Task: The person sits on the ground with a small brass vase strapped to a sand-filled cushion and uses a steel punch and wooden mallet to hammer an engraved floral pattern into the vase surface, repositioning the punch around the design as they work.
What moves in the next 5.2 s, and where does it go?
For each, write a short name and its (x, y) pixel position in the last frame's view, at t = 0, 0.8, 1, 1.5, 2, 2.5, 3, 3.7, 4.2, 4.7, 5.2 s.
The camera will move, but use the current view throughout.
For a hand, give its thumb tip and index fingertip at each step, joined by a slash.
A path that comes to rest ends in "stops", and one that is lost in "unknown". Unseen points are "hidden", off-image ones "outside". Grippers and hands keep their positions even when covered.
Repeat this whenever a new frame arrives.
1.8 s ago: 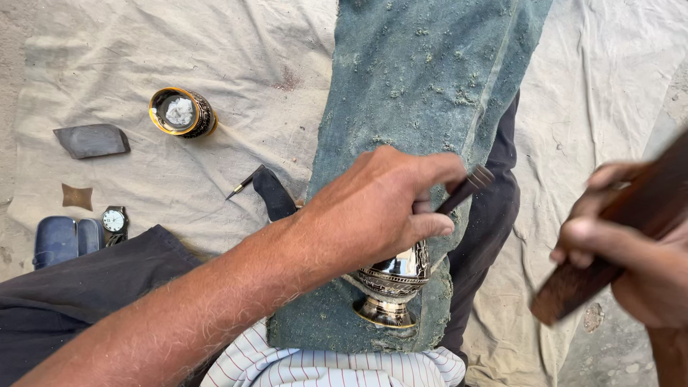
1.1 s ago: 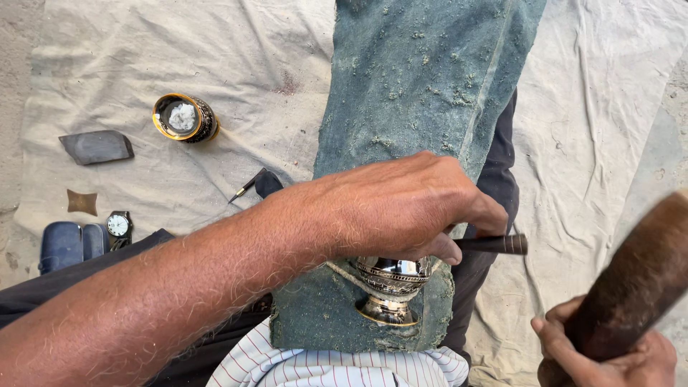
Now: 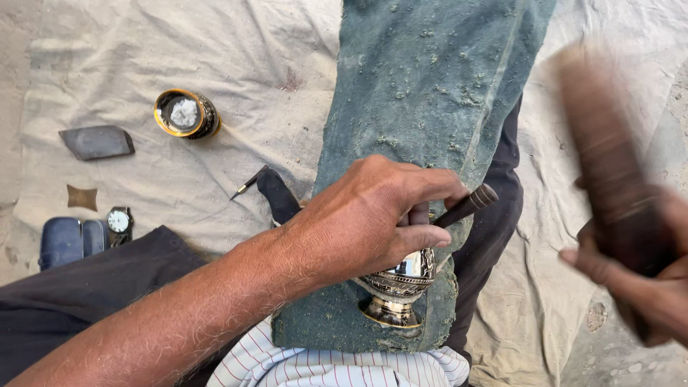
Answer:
dark steel punch: (462, 209) (392, 197) (384, 201) (459, 206) (479, 223) (493, 266) (482, 247) (433, 206) (389, 209) (431, 200) (442, 202)
wooden mallet stick: (613, 188) (501, 140) (622, 34) (632, 242) (642, 223) (616, 309) (647, 362) (549, 191) (476, 87) (656, 221) (593, 119)
left hand: (444, 247)/(458, 205) (411, 225)/(393, 211) (407, 225)/(381, 227) (455, 247)/(455, 197) (466, 255)/(481, 209) (454, 289)/(503, 259) (449, 279)/(476, 241) (432, 245)/(431, 212) (408, 238)/(391, 226) (435, 241)/(424, 188) (442, 242)/(437, 198)
right hand: (571, 274)/(589, 232) (557, 161)/(513, 88) (549, 148)/(515, 79) (577, 203)/(589, 158) (562, 298)/(585, 282) (554, 359)/(575, 349) (582, 326)/(604, 327) (570, 251)/(578, 188) (543, 164)/(498, 103) (572, 173)/(568, 121) (559, 196)/(552, 154)

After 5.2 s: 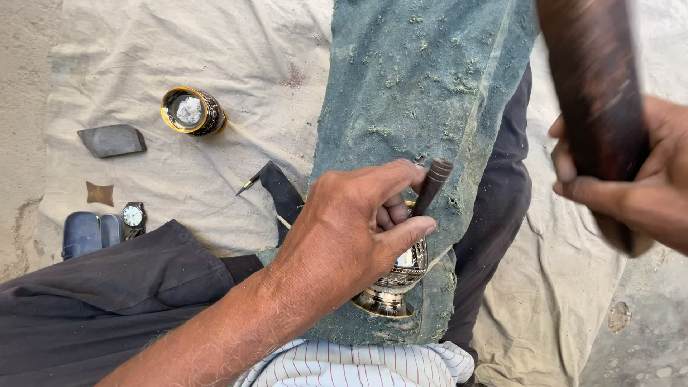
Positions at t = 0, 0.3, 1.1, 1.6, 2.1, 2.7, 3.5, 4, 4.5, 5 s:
dark steel punch: (429, 190) (452, 207) (475, 249) (468, 274) (435, 200) (428, 201) (409, 201) (457, 214) (484, 265) (450, 174)
wooden mallet stick: (597, 102) (535, 182) (601, 274) (645, 331) (655, 233) (635, 124) (609, 89) (660, 237) (544, 284) (594, 200)
left hand: (428, 230)/(424, 186) (445, 247)/(449, 201) (436, 280)/(474, 237) (425, 293)/(470, 263) (427, 243)/(431, 198) (426, 244)/(426, 195) (422, 232)/(403, 209) (452, 253)/(457, 210) (446, 287)/(459, 253) (442, 217)/(445, 176)
right hand: (563, 185)/(554, 141) (563, 241)/(556, 216) (628, 301)/(596, 284) (571, 309)/(597, 309) (569, 296)/(584, 267) (591, 233)/(591, 195) (596, 189)/(597, 148) (590, 265)/(609, 238) (523, 310)/(547, 292) (533, 266)/(553, 231)

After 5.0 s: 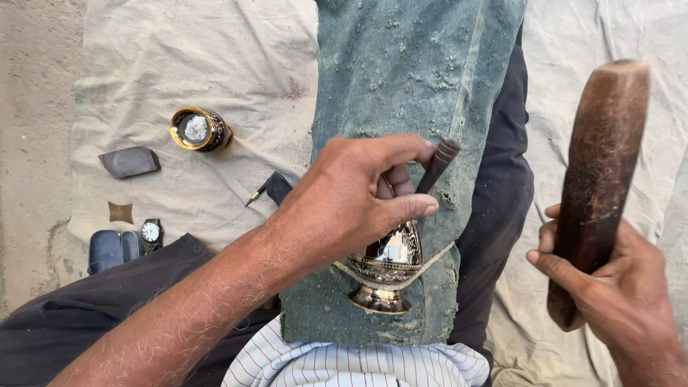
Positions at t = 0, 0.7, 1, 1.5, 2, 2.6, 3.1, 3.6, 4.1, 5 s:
dark steel punch: (434, 169) (442, 176) (433, 178) (414, 177) (402, 181) (377, 193) (354, 205) (372, 201) (379, 199) (338, 225)
wooden mallet stick: (597, 188) (629, 132) (532, 166) (503, 99) (564, 87) (584, 67) (468, 78) (537, 103) (457, 128) (504, 242)
left hand: (428, 211)/(430, 171) (430, 216)/(445, 170) (431, 212)/(435, 175) (415, 213)/(410, 177) (411, 215)/(402, 179) (399, 219)/(378, 205) (393, 226)/(372, 210) (399, 228)/(372, 227) (404, 228)/(381, 232) (342, 260)/(346, 223)
right hand: (539, 260)/(557, 223) (554, 219)/(569, 179) (554, 227)/(537, 197) (541, 168)/(532, 143) (546, 169)/(519, 144) (498, 108)/(511, 77) (526, 141)/(514, 82) (523, 203)/(543, 170) (531, 143)/(502, 114) (441, 311)/(453, 261)

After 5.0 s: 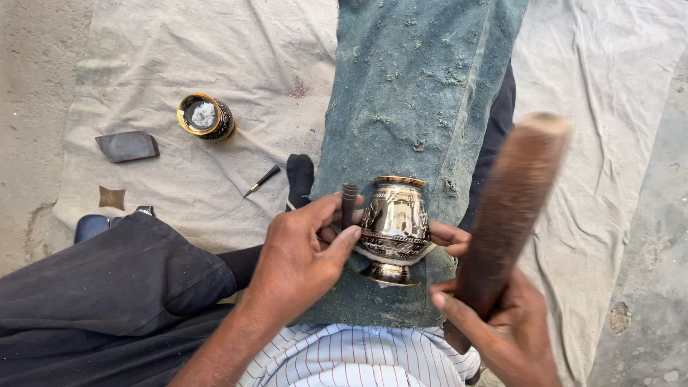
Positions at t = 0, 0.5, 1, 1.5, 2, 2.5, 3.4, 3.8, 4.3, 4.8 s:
dark steel punch: (348, 206) (346, 214) (336, 208) (361, 260) (422, 380) (397, 341) (355, 218) (360, 217) (390, 193) (485, 192)
wooden mallet stick: (505, 220) (503, 224) (507, 217) (473, 288) (458, 365) (458, 365) (458, 365) (458, 365) (463, 303) (550, 273)
engraved black and brass vase: (396, 229) (394, 231) (395, 231) (393, 229) (389, 233) (404, 235) (400, 229) (403, 231) (429, 249) (429, 249)
thin white rope: (393, 261) (393, 261) (393, 261) (397, 260) (351, 258) (348, 254) (415, 269) stops
left hand: (351, 239)/(355, 205) (359, 239)/(360, 212) (353, 229)/(353, 203) (368, 277)/(366, 261) outside/(409, 382) (385, 326)/(393, 311) (362, 230)/(364, 199) (362, 231)/(364, 204) (402, 228)/(406, 190) (465, 227)/(480, 179)
right hand: (444, 288)/(455, 243) (441, 286)/(460, 247) (457, 276)/(467, 236) (474, 310)/(496, 273) (410, 263)/(363, 245) (401, 233)/(423, 211) (467, 265)/(480, 230) (435, 278)/(452, 224) (451, 310)/(466, 248) (491, 308)/(507, 264)

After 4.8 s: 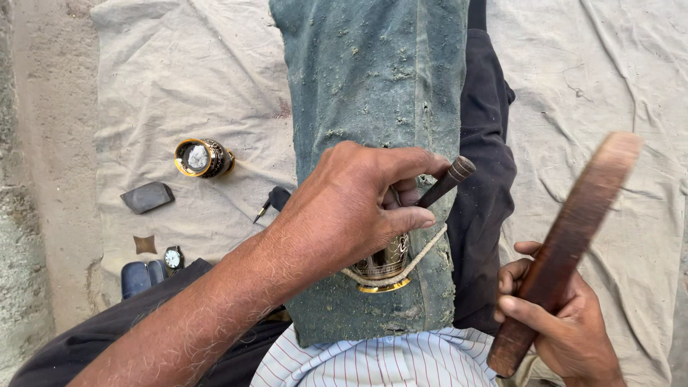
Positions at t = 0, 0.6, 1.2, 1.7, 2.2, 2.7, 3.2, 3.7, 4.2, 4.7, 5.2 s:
dark steel punch: (442, 186) (472, 203) (475, 255) (443, 209) (384, 194) (359, 212) (417, 211) (468, 220) (464, 263) (437, 223) (376, 216)
wooden mallet stick: (561, 253) (547, 235) (533, 288) (560, 209) (655, 218) (467, 115) (676, 198) (624, 250) (599, 345) (634, 278) (628, 107)
left hand: (427, 227)/(436, 173) (433, 215)/(485, 180) (467, 244)/(458, 246) (421, 235)/(450, 189) (392, 221)/(379, 175) (378, 228)/(358, 208) (413, 236)/(419, 184) (430, 214)/(451, 202) (440, 248)/(470, 244) (410, 248)/(426, 215) (384, 240)/(370, 204)
right hand: (504, 299)/(517, 248) (505, 293)/(525, 276) (489, 305)/(509, 292) (535, 276)/(559, 231) (582, 159)/(616, 143) (546, 189)/(529, 134) (600, 206)/(621, 171) (538, 289)/(556, 294) (528, 315)/(556, 304) (575, 255)/(591, 258) (556, 212)/(577, 161)

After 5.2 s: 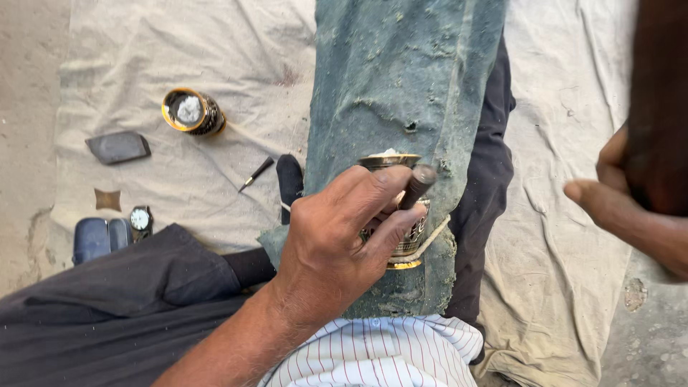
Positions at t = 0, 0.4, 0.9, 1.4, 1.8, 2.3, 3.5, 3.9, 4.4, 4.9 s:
dark steel punch: (416, 188) (378, 202) (452, 199) (487, 207) (493, 256) (485, 242) (379, 221) (438, 189) (466, 204) (486, 254)
wooden mallet stick: (660, 118) (481, 64) (661, 250) (635, 249) (595, 326) (612, 310) (482, 126) (643, 207) (653, 176) (606, 284)
left hand: (419, 215)/(414, 174) (401, 212)/(385, 196) (445, 223)/(451, 181) (450, 223)/(475, 197) (469, 240)/(499, 240) (452, 225)/(491, 220) (409, 227)/(394, 205) (439, 223)/(436, 167) (443, 233)/(457, 194) (452, 241)/(488, 236)
right hand: (562, 213)/(589, 168) (566, 175)/(577, 141) (579, 189)/(614, 166) (554, 263)/(579, 260) (524, 299)/(549, 298) (529, 291)/(556, 293) (567, 190)/(588, 165) (578, 206)/(604, 176) (550, 243)/(578, 244) (521, 316)/(540, 310)

